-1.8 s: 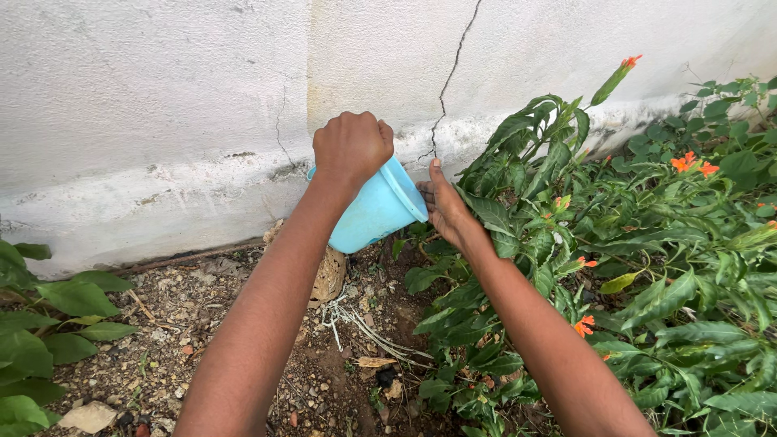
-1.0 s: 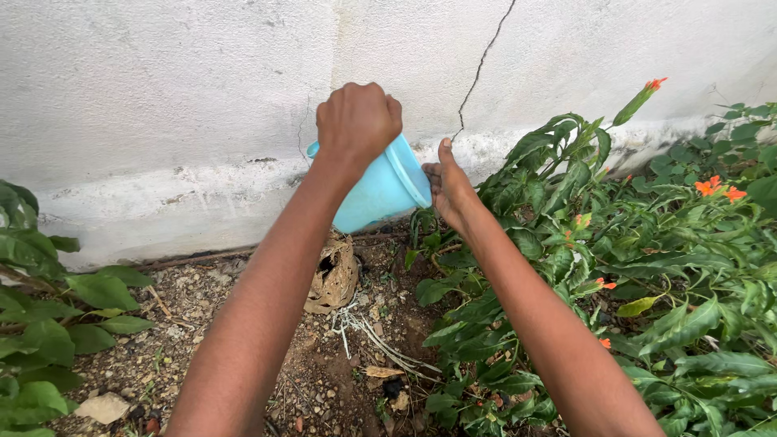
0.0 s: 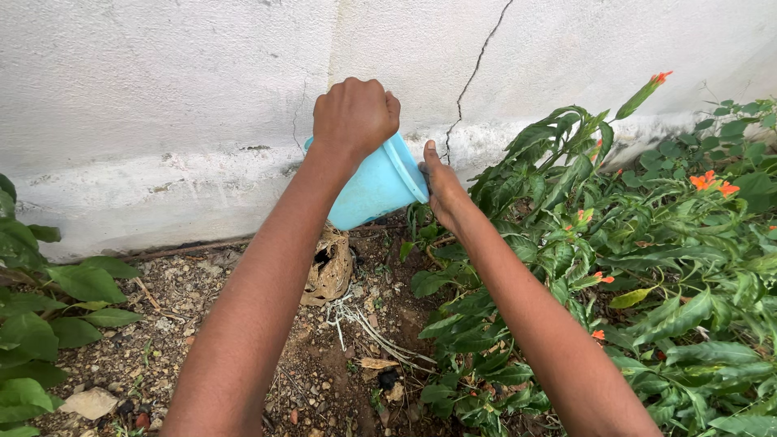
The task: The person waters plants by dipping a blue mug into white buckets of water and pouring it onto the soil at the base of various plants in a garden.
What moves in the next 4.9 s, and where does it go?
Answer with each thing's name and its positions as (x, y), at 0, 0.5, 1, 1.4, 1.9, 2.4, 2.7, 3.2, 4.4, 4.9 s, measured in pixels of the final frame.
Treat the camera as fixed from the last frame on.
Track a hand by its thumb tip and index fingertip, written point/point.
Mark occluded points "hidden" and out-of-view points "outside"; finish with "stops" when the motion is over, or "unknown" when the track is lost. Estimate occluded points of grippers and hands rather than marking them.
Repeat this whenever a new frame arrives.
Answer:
right hand: (430, 144)/(424, 170) (434, 148)/(424, 173) (434, 152)/(425, 175) (433, 155)/(420, 177) (432, 157)/(417, 179) (429, 157)/(415, 178) (428, 157)/(417, 179) (429, 157)/(412, 181) (427, 154)/(406, 183) (426, 153)/(404, 182)

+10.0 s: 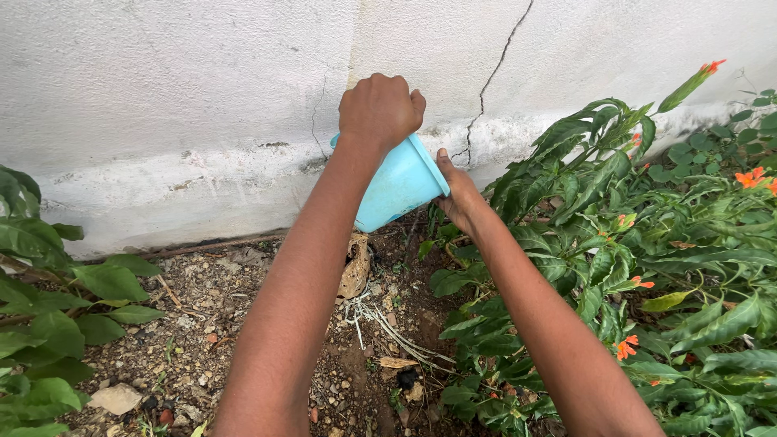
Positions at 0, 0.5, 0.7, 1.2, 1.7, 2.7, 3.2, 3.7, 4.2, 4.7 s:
light blue plastic mug: (395, 181) (393, 184) (394, 185) (393, 185) (393, 186) (395, 184) (397, 185) (415, 186) (436, 174) (464, 216)
left hand: (415, 94)/(394, 117) (418, 99)/(395, 119) (422, 102)/(398, 117) (422, 108)/(399, 124) (422, 112)/(400, 121) (424, 113)/(402, 125) (434, 113)/(409, 127) (446, 112)/(425, 122) (424, 94)/(418, 122) (442, 146)/(434, 175)
right hand: (444, 150)/(425, 171) (440, 156)/(420, 179) (441, 160)/(420, 181) (437, 171)/(427, 189) (433, 176)/(430, 184) (435, 181)/(428, 186) (434, 191)/(436, 187) (460, 178)/(471, 177) (503, 169)/(485, 173) (519, 183)/(519, 168)

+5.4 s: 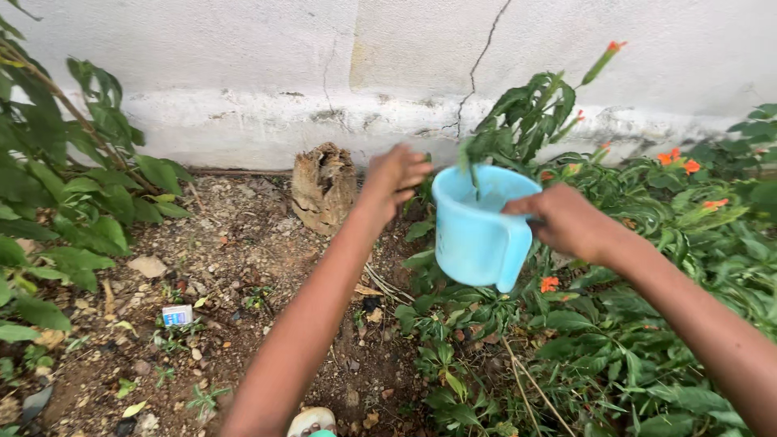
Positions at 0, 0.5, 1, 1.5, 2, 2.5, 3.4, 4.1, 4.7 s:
light blue plastic mug: (483, 227) (445, 239) (417, 225) (417, 245) (414, 243) (413, 244) stops
left hand: (404, 146)/(421, 160) (419, 209)/(428, 198) (387, 202)/(393, 191) (365, 213)/(372, 218) (371, 217)/(378, 218) (374, 221)/(382, 222) (372, 222)/(378, 220) (373, 230)/(373, 225) (367, 233)/(372, 232)
right hand: (528, 225)/(494, 224) (489, 248)/(469, 248) (424, 252)/(416, 241) (435, 257)/(422, 252) (420, 252)/(408, 242) (416, 247)/(408, 241) (420, 250)/(414, 241) (412, 255)/(410, 246) (410, 255)/(411, 246)

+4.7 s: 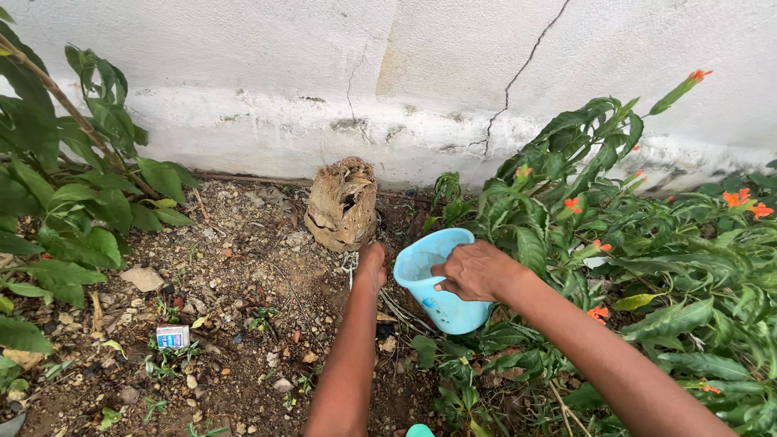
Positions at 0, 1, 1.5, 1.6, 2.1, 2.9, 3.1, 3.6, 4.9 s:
light blue plastic mug: (443, 280) (444, 279) (443, 280) (442, 280) (441, 280) (442, 279) (442, 279) (469, 287) (580, 382)
left hand: (382, 250)/(386, 249) (387, 243)/(395, 241) (383, 242)/(391, 241) (385, 242)/(392, 241) (389, 243)/(396, 242) (389, 243)/(396, 242) (389, 243)/(396, 241) (397, 218)/(393, 209) (535, 262)/(530, 177)
right hand: (439, 287)/(439, 275) (442, 289)/(444, 276) (435, 287)/(439, 274) (434, 288)/(440, 274) (433, 291)/(438, 276) (432, 285)/(437, 271) (435, 286)/(439, 272) (481, 308)/(487, 297) (604, 433)/(610, 416)

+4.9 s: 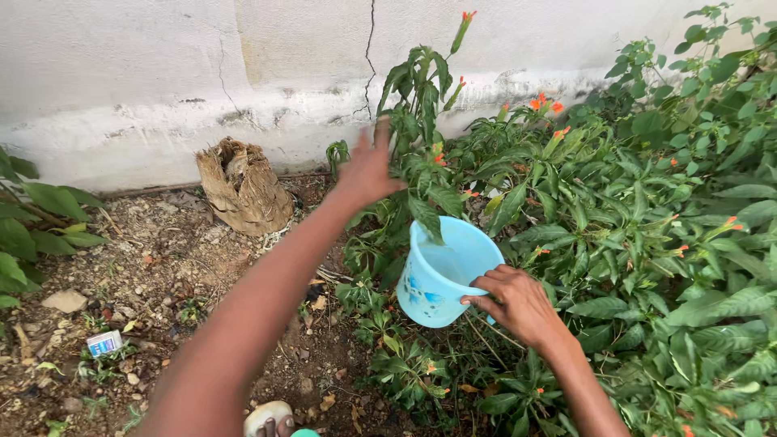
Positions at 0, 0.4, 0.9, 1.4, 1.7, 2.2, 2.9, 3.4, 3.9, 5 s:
light blue plastic mug: (447, 271) (453, 301) (497, 275) (558, 255) (617, 294) (610, 280) (638, 262) (657, 271) (598, 339) (387, 343)
left hand: (402, 189)/(380, 119) (460, 242)/(457, 193) (432, 259)/(439, 256) (411, 278)/(412, 273) (417, 302)/(431, 267) (466, 237)/(460, 233) (480, 201)/(495, 182) (448, 264)/(457, 259) (439, 314)/(447, 286) (318, 351)/(315, 315)
right hand: (468, 303)/(474, 290) (479, 331)/(482, 318) (526, 298)/(527, 276) (580, 266)/(584, 249) (646, 313)/(649, 292) (662, 319)/(656, 293) (666, 267)/(667, 245) (673, 258)/(690, 231) (625, 335)/(618, 302) (404, 341)/(385, 326)

